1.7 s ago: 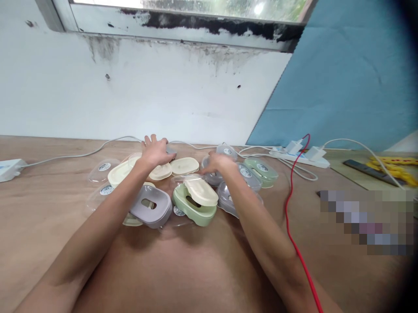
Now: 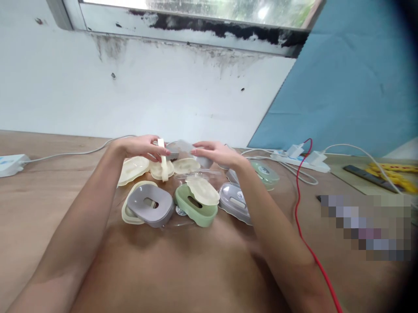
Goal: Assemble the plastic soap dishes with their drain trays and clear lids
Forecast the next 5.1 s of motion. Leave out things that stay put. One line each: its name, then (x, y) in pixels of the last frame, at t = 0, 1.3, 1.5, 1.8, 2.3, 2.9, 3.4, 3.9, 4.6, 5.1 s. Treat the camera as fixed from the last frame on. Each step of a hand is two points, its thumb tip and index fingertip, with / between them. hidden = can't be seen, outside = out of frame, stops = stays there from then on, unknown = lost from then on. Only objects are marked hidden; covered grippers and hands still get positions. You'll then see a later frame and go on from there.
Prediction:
grey slotted soap dish: (180, 149) (211, 166) (211, 166) (211, 166) hidden hidden hidden hidden hidden hidden
grey slotted soap dish: (235, 203) (247, 206) (249, 213) (249, 192) (191, 172) (174, 155) (182, 155) (186, 159) (190, 160) hidden
grey slotted soap dish: (233, 177) (233, 177) (233, 177) (233, 177) (233, 177) (233, 177) (233, 177) (241, 178) (252, 179) (191, 160)
cream drain tray: (163, 158) (168, 174) (168, 174) (168, 174) (168, 174) (168, 174) (168, 174) hidden hidden hidden
cream drain tray: hidden hidden hidden hidden (188, 180) (174, 171) (165, 165) (170, 173) (166, 177) (166, 177)
clear lid with sticker: (236, 197) (247, 201) (248, 207) (249, 185) (201, 155) (207, 169) (207, 169) (207, 169) (207, 169) hidden
clear lid with sticker: (249, 174) (249, 174) (249, 174) (249, 174) (249, 174) hidden hidden hidden (252, 175) (199, 153)
left hand: (170, 156)/(170, 151) (232, 215)/(232, 192) (233, 225)/(237, 199) (240, 210)/(239, 173) (187, 174)/(197, 151) (173, 156)/(179, 133) (168, 168)/(175, 140) (160, 182)/(175, 160) (173, 172)/(178, 155) (191, 165)/(202, 141)
right hand: (189, 151)/(189, 151) (217, 153)/(219, 144) (214, 154)/(217, 144) (229, 162)/(223, 136) (202, 165)/(193, 145) (181, 151)/(174, 150) (184, 161)/(187, 151) (191, 150)/(196, 151) (235, 175)/(240, 167) (196, 168)/(188, 137)

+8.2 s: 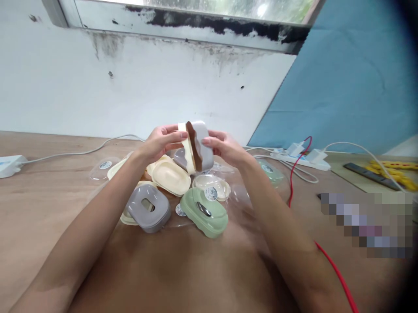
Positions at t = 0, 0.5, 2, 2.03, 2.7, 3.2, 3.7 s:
green slotted soap dish: (270, 171) (270, 171) (270, 171) (270, 171) (259, 172) (262, 174) (253, 173)
grey slotted soap dish: (181, 158) (181, 158) (198, 169) (199, 171) (207, 165) (208, 156) (208, 156)
grey slotted soap dish: (202, 145) (224, 164) (239, 163) stops
cream drain tray: (187, 148) (174, 176) (185, 168) stops
clear lid with sticker: (270, 168) (270, 168) (270, 168) (270, 168) (262, 164) (265, 165) (213, 152)
left hand: (190, 135)/(192, 131) (178, 161)/(183, 156) (185, 174)/(187, 155) (184, 178)/(187, 157) (188, 177)/(182, 163) (190, 153)/(184, 147) (204, 167)/(200, 136)
right hand: (198, 138)/(192, 136) (218, 157)/(227, 152) (205, 133)/(205, 142) (203, 136)/(204, 143) (238, 150)/(245, 146) (252, 157)/(263, 154) (208, 148)/(208, 138)

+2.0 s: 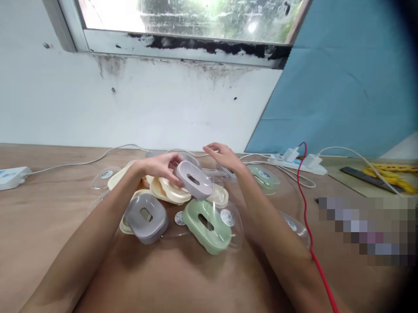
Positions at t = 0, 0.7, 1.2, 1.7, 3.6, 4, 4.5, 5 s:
grey slotted soap dish: (146, 217) (146, 217) (146, 217) (146, 217) (146, 217) (146, 217) (137, 210) (136, 188)
green slotted soap dish: (207, 225) (207, 225) (207, 225) (207, 225) (207, 225) (207, 225) (199, 214) (203, 186)
green slotted soap dish: (264, 178) (255, 178) (259, 180) (247, 180) (222, 167) (232, 168) stops
grey slotted soap dish: (194, 179) (203, 172) (199, 163) stops
clear lid with sticker: (265, 175) (257, 171) (260, 172) (207, 161) hidden hidden hidden hidden
left hand: (181, 186)/(184, 165) (186, 185)/(180, 171) (187, 161)/(181, 156) (200, 174)/(196, 145) (162, 167)/(162, 162) (184, 181)/(185, 167) (154, 242)/(160, 229) (159, 203)/(159, 199)
right hand: (199, 145)/(201, 151) (234, 157)/(240, 153) (248, 164)/(258, 161) (204, 156)/(204, 147) (214, 159)/(215, 162) (205, 161)/(202, 153) (199, 226)/(189, 205) (202, 200)/(196, 193)

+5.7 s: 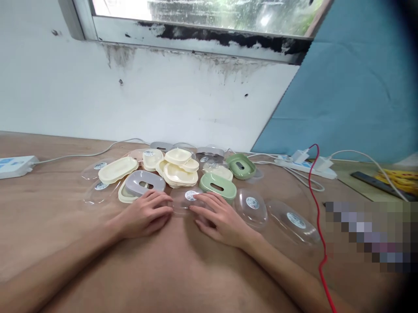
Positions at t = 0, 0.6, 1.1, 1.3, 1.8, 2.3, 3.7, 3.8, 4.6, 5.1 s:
grey slotted soap dish: (145, 183) (149, 185) (151, 186) (151, 187) (152, 184) (150, 193) (185, 229) (185, 229) (186, 234) (185, 235)
cream drain tray: (177, 156) (177, 156) (179, 156) (181, 157) (190, 216) (184, 233) (185, 249) (184, 250) (185, 234) (185, 234)
left hand: (166, 213)/(173, 213) (153, 194)/(152, 171) (153, 194)/(153, 177) (155, 194)/(155, 180) (157, 195)/(154, 176) (146, 202)/(154, 179) (168, 256)/(183, 211) (168, 257)/(182, 211) (168, 256)/(182, 213) (169, 266)/(182, 210)
right hand: (199, 218)/(191, 209) (197, 218)/(191, 203) (182, 171)/(190, 160) (185, 162)/(191, 158) (203, 231)/(201, 208) (197, 258)/(189, 215) (203, 254)/(189, 212) (201, 256)/(190, 210) (201, 264)/(192, 214) (200, 272)/(189, 216)

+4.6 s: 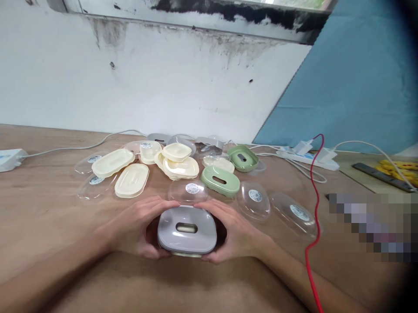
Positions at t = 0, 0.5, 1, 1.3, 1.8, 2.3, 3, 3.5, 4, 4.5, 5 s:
grey slotted soap dish: (187, 230) (186, 231) (186, 233) (186, 233) (186, 233) (186, 233) (186, 233) (188, 234) (187, 236) (183, 227) (179, 216)
clear lid with sticker: (188, 191) (188, 191) (188, 191) (189, 194) (193, 188) (189, 224) (188, 225) (190, 231) (189, 232) (184, 222) (180, 211)
cream drain tray: (186, 230) (185, 230) (186, 231) (186, 231) (186, 231) (186, 231) (186, 231) (185, 232) (184, 233) (180, 224) (177, 213)
left hand: (168, 252)/(182, 208) (170, 263)/(182, 205) (169, 225)/(172, 187) (172, 224)/(171, 184) (173, 238)/(172, 187) (161, 207)/(163, 209) (175, 248)/(177, 201) (173, 253)/(184, 209) (174, 261)/(183, 212) (169, 252)/(178, 203) (161, 227)/(176, 193)
right hand: (202, 259)/(193, 209) (201, 268)/(190, 211) (210, 202)/(208, 183) (208, 201)/(207, 181) (221, 202)/(220, 179) (225, 222)/(214, 201) (196, 242)/(198, 208) (196, 266)/(193, 203) (196, 271)/(190, 206) (194, 259)/(185, 206) (196, 240)/(189, 212)

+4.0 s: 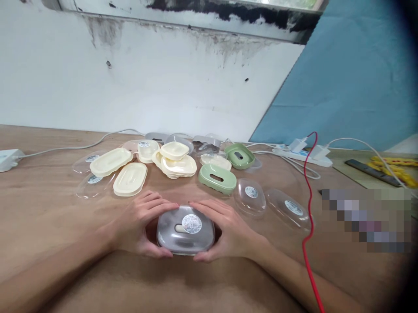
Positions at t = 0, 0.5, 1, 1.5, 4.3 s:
grey slotted soap dish: (185, 231) (181, 223) (177, 212) (161, 190) (161, 183)
clear lid with sticker: (186, 227) (182, 218) (178, 207) (161, 185) (162, 179)
cream drain tray: (130, 178) (130, 178) (130, 178) (130, 178) (186, 230)
cream drain tray: (182, 229) (178, 220) (175, 210) (161, 190) (162, 183)
left hand: (172, 255)/(181, 208) (168, 247)/(176, 200) (160, 224)/(175, 190) (150, 201)/(158, 173) (172, 246)/(170, 233)
right hand: (194, 265)/(188, 203) (192, 253)/(182, 202) (194, 236)/(187, 208) (207, 198)/(209, 177) unknown

